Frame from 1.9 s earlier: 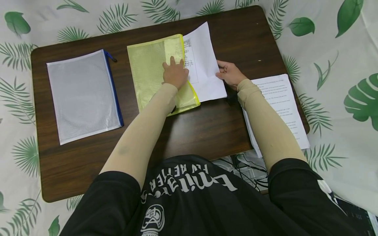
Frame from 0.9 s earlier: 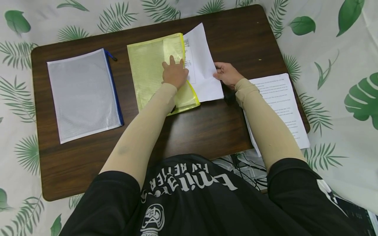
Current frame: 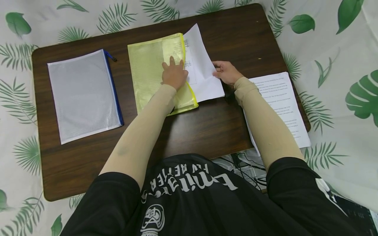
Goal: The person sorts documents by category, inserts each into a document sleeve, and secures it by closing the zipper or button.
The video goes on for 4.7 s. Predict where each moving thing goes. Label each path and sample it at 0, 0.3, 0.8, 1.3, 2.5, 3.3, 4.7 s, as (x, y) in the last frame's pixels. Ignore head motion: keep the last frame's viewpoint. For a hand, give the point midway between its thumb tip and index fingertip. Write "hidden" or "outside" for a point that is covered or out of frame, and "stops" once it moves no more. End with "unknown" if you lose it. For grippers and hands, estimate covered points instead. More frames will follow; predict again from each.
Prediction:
white document with table diagram: (191, 64) (189, 65) (189, 68) (188, 67) (185, 71) (184, 69) (180, 71)
right hand: (213, 69) (211, 69) (212, 70) (211, 70) (210, 67) (209, 66) (205, 66)

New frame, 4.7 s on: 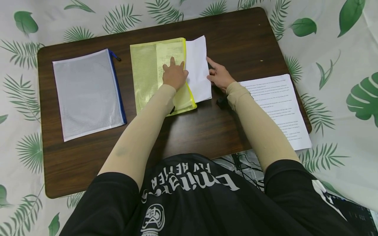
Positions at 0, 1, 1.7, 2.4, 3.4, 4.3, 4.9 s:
white document with table diagram: (183, 71) (178, 73) (177, 75) (176, 74) (176, 76) (172, 76) (171, 76)
right hand: (208, 67) (202, 67) (204, 69) (201, 69) (203, 72) (198, 71) (198, 72)

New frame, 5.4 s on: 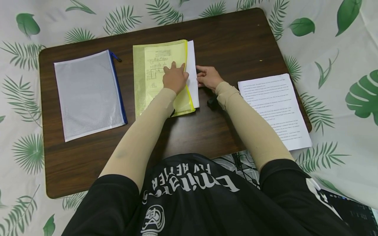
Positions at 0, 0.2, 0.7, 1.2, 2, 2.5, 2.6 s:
white document with table diagram: (171, 77) (171, 77) (168, 76) (168, 76) (164, 78) stops
right hand: (198, 73) (197, 73) (194, 72) (194, 72) (189, 72) (191, 65) (193, 60)

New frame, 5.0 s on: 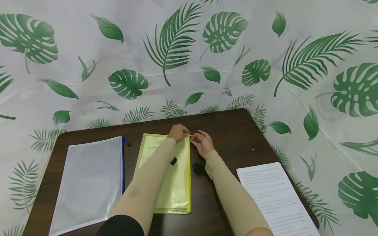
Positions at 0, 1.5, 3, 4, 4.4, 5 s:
yellow mesh zipper sleeve: (164, 172) (162, 175) (159, 176) stops
right hand: (200, 132) (193, 143) (187, 153) (188, 155) (187, 155) (188, 159)

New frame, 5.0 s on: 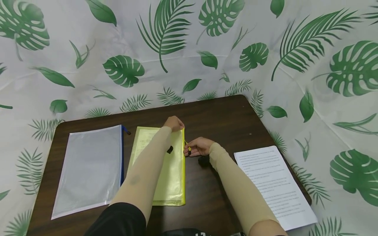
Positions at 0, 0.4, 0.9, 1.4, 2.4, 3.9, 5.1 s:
right hand: (187, 146) (187, 149) (187, 150) (188, 154) (188, 156) (188, 161) (189, 163)

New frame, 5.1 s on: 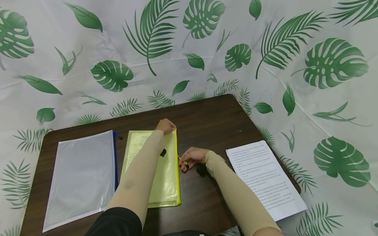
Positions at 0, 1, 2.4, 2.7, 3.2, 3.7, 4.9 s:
right hand: (182, 163) (182, 165) (183, 173) (183, 174) (183, 174) (184, 179) (185, 180)

